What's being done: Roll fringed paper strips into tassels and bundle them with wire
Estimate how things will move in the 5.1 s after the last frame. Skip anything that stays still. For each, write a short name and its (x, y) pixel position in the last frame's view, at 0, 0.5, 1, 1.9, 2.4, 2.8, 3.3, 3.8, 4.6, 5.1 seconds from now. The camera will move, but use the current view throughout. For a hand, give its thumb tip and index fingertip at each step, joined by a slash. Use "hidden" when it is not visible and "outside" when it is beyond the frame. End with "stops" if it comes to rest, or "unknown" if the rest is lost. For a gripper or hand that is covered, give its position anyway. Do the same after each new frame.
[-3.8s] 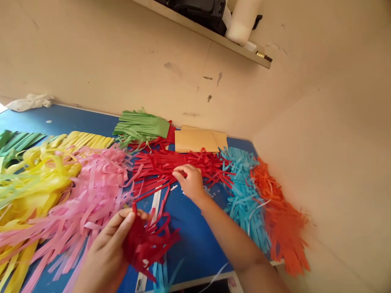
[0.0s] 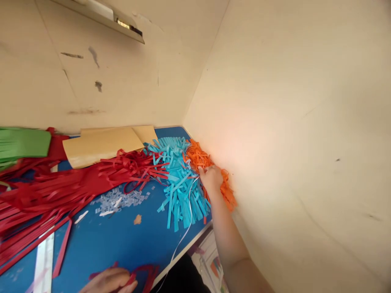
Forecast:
thin white wire: (190, 218) (190, 217) (180, 226) (178, 226) (177, 225) (204, 221) (195, 207) stops
right hand: (201, 168)/(203, 173) (206, 154)/(206, 157) (112, 272)/(114, 287) (116, 276)/outside outside (212, 169)/(205, 164) (77, 250)/(69, 243) outside outside unknown

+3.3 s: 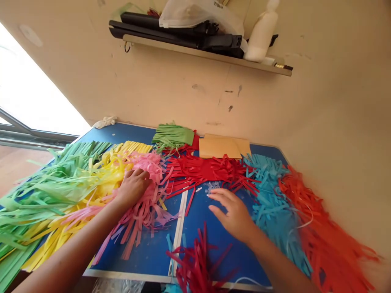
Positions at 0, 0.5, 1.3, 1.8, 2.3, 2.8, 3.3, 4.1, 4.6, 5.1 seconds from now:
pink fringed paper strip: (139, 173) (137, 173) (134, 178) (130, 174) (102, 136) (207, 203) (219, 220) (208, 213) stops
left hand: (151, 183)/(151, 186) (137, 174)/(138, 175) (131, 175)/(130, 174) (124, 168)/(124, 167) (123, 136)/(123, 119) (195, 222)/(207, 214) (208, 235)/(216, 230) (203, 243)/(212, 227) (204, 206)/(196, 213) (202, 201)/(195, 205)
right hand: (211, 204)/(208, 197) (147, 197)/(150, 183) (144, 179)/(145, 179) unknown

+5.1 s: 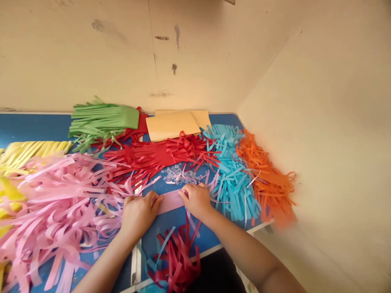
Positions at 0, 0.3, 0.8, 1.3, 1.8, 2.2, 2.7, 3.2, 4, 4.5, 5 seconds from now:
left hand: (161, 195)/(155, 201) (160, 196)/(161, 194) (160, 204)/(165, 201) (159, 206)/(162, 204) (157, 199)/(153, 205) (158, 198)/(152, 203) (164, 203)/(164, 200) (155, 208)/(158, 205) (157, 202)/(165, 202) (165, 200)/(168, 200) (157, 206)/(163, 203)
right hand: (179, 192)/(183, 195) (195, 182)/(195, 177) (187, 200)/(180, 195) (180, 197)/(182, 197) (182, 193)/(187, 197) (182, 192)/(187, 196) (178, 192)/(181, 194) (184, 193)/(186, 193) stops

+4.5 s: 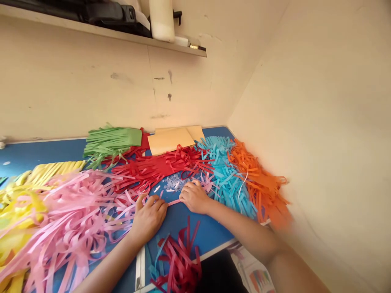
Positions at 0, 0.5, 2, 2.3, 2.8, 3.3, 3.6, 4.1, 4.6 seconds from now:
pink fringed paper strip: (173, 202) (171, 205) (173, 206) (174, 206) (177, 204) (177, 204) (169, 215) (169, 242) (169, 239)
left hand: (166, 205)/(169, 207) (159, 213)/(164, 210) (161, 213)/(167, 210) (162, 214)/(160, 214) (164, 211)/(174, 206) (170, 206)/(176, 206) (155, 217)/(165, 214) (163, 228)/(169, 222) unknown
right hand: (180, 199)/(182, 200) (182, 199)/(183, 202) (182, 201)/(182, 204) (185, 201)/(185, 201) (184, 199)/(184, 201) (178, 203)/(182, 203) (165, 218)/(167, 225) (163, 225)/(165, 217) (182, 192)/(179, 191)

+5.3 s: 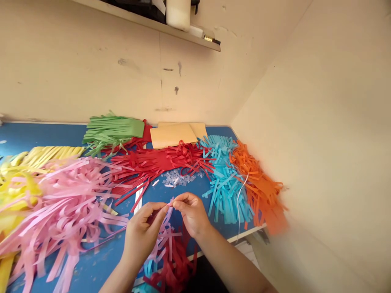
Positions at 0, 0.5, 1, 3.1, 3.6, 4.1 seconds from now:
pink fringed paper strip: (165, 230) (165, 234) (160, 235) (180, 214) hidden hidden
thin white wire: (238, 205) (238, 205) (238, 205) (238, 205) (219, 210) (193, 215)
left hand: (168, 208)/(167, 209) (170, 210)/(171, 211) (170, 213)/(173, 214) (181, 221)/(181, 220) unknown
right hand: (171, 205)/(175, 201) (174, 206)/(178, 203) (173, 211)/(175, 208) (192, 212)/(188, 212) unknown

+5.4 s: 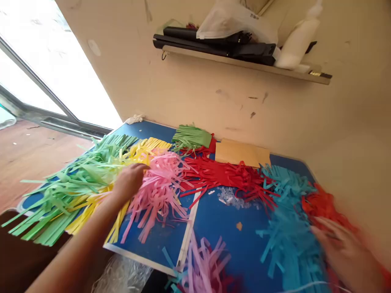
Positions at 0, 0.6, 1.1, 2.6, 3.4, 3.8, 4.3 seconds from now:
yellow fringed paper strip: (137, 163) (137, 162) (136, 163) (129, 165) (105, 126) (221, 185) (247, 217)
left hand: (148, 176)/(156, 177) (132, 169)/(135, 172) (131, 167)/(135, 166) (124, 168)/(121, 170) (82, 111)/(79, 111) (218, 208)/(219, 207) (234, 238)/(238, 240)

